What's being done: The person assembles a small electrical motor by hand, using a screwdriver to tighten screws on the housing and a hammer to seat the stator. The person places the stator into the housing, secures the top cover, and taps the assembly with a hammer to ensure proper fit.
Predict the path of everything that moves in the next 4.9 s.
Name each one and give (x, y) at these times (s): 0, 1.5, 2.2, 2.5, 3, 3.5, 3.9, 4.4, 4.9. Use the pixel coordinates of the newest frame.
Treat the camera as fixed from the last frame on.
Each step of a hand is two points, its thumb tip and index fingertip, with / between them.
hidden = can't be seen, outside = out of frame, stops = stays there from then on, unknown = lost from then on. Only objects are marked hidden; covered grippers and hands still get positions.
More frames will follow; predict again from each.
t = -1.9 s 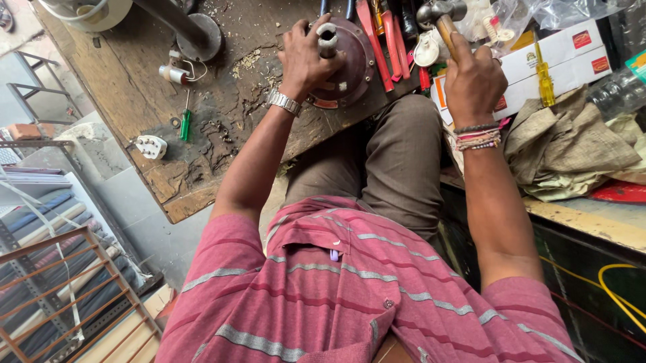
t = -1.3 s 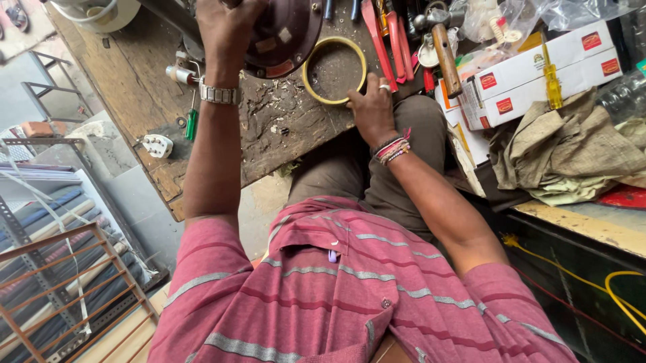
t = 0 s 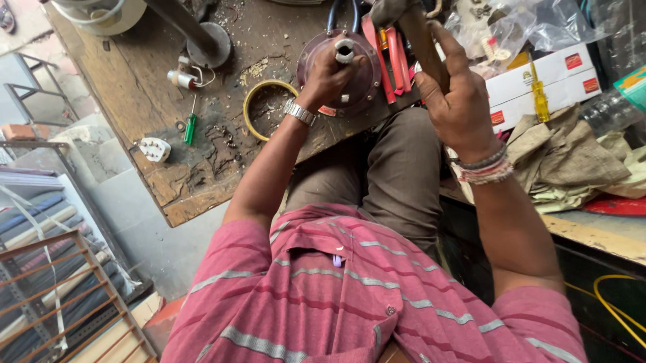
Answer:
wooden-handled hammer: (418, 42) (371, 47) (372, 59) (492, 41) (475, 54) (394, 47) (491, 41) (419, 38) (357, 57)
left hand: (364, 56)/(355, 54) (359, 59)/(357, 39) (350, 67)/(342, 43) (353, 67)/(344, 49) (348, 70)/(340, 46) (349, 69)/(340, 49) (349, 69)/(339, 50) (348, 70)/(340, 47) (348, 70)/(337, 44)
right hand: (423, 72)/(448, 32) (384, 89)/(383, 39) (386, 88)/(381, 33) (399, 84)/(409, 39) (414, 71)/(434, 19) (404, 79)/(418, 34) (421, 62)/(458, 14) (386, 71)/(404, 13) (385, 84)/(381, 38)

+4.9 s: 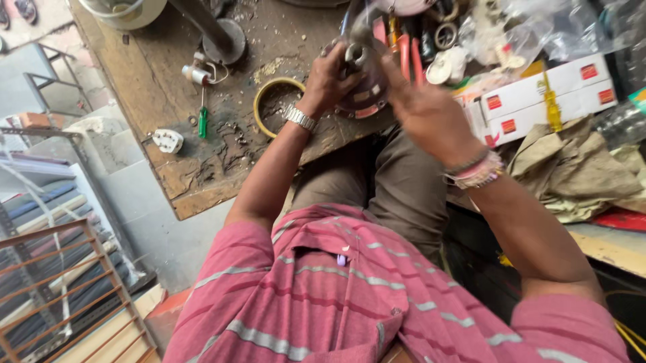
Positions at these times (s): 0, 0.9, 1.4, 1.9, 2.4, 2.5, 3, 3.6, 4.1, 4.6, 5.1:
maroon motor housing with stator: (359, 81) (359, 69) (359, 69) (363, 67) (352, 72) (343, 65) (348, 87) (325, 67) (313, 64) (281, 55) (334, 84)
wooden-handled hammer: (382, 58) (470, 47) (487, 50) (491, 63) stops
short steel pipe: (354, 56) (345, 34) (290, 22) (289, 33) stops
yellow metal ring: (282, 108) (282, 108) (282, 108) (282, 108) (282, 108) (282, 108) (282, 108) (282, 108) (283, 110) (369, 88) (337, 69)
left hand: (365, 71)/(356, 45) (352, 43)/(345, 33) (287, 30)/(279, 22) (360, 74)/(331, 27) (333, 42)/(338, 36) (315, 46)/(351, 48) (325, 62)/(356, 61) (299, 52)/(341, 58) (285, 46)/(330, 52) (295, 57)/(326, 53) (336, 95)/(353, 78)
right hand: (404, 87)/(404, 40) (460, 70)/(481, 31) (470, 73)/(475, 55) (396, 119)/(393, 109) (391, 125)/(387, 113) (390, 121)/(388, 107) (349, 128)/(358, 70) (351, 141)/(360, 142) (307, 144)/(306, 140) (387, 117)/(382, 107) (368, 115)/(356, 107)

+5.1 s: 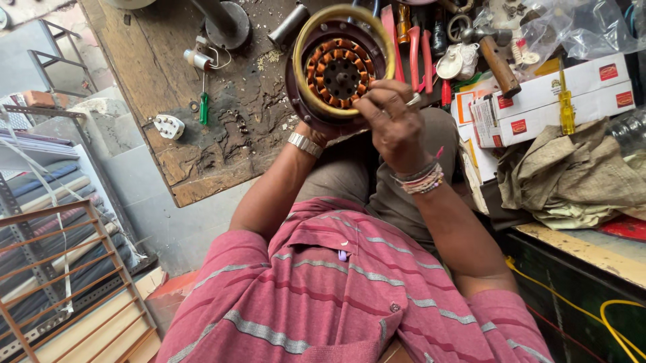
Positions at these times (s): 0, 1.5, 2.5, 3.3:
maroon motor housing with stator: (338, 77) (347, 98) (334, 70) (332, 70)
wooden-handled hammer: (497, 63) (497, 63) (504, 40) (391, 134)
yellow metal ring: (343, 61) (349, 98) (336, 65) (333, 67)
left hand: (340, 88)/(357, 72) (325, 104)/(358, 81) (338, 63)/(376, 64) (344, 71)/(375, 65)
right hand: (372, 110)/(360, 100) (392, 89)/(381, 84) (499, 62)/(520, 37) (399, 157)/(412, 141)

